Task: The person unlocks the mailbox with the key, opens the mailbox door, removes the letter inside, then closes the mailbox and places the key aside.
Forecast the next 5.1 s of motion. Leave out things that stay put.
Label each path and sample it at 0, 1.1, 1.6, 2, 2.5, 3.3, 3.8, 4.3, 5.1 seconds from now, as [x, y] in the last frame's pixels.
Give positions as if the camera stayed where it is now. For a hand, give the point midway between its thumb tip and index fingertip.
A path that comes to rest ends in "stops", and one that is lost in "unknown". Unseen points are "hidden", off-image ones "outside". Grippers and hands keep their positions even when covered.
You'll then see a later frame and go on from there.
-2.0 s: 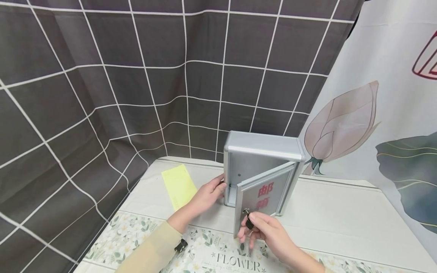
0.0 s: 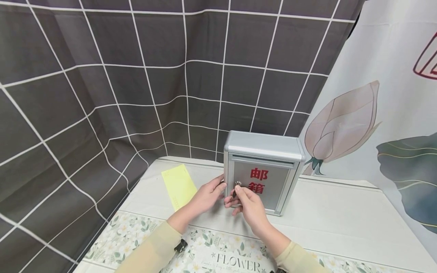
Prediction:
bunch of black-headed keys: [236, 192] [236, 190] [236, 189] [238, 188] [239, 188] [239, 188] [238, 193] [240, 208] [253, 232]
right hand: [235, 192] [234, 191] [234, 191] [235, 193] [238, 194] [240, 195] [241, 198] [241, 209] [254, 238]

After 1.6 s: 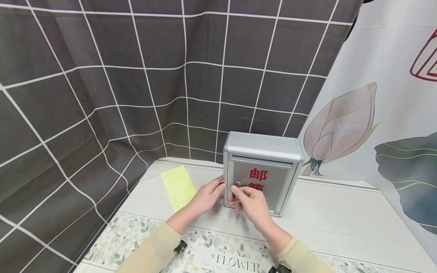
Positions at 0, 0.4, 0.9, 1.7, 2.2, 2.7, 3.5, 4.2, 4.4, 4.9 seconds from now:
bunch of black-headed keys: [236, 190] [238, 189] [239, 189] [238, 189] [238, 194] [240, 209] [252, 233] [253, 239] [252, 241] [240, 244]
right hand: [233, 191] [234, 194] [238, 194] [239, 195] [240, 199] [240, 210] [254, 239] [253, 248] stops

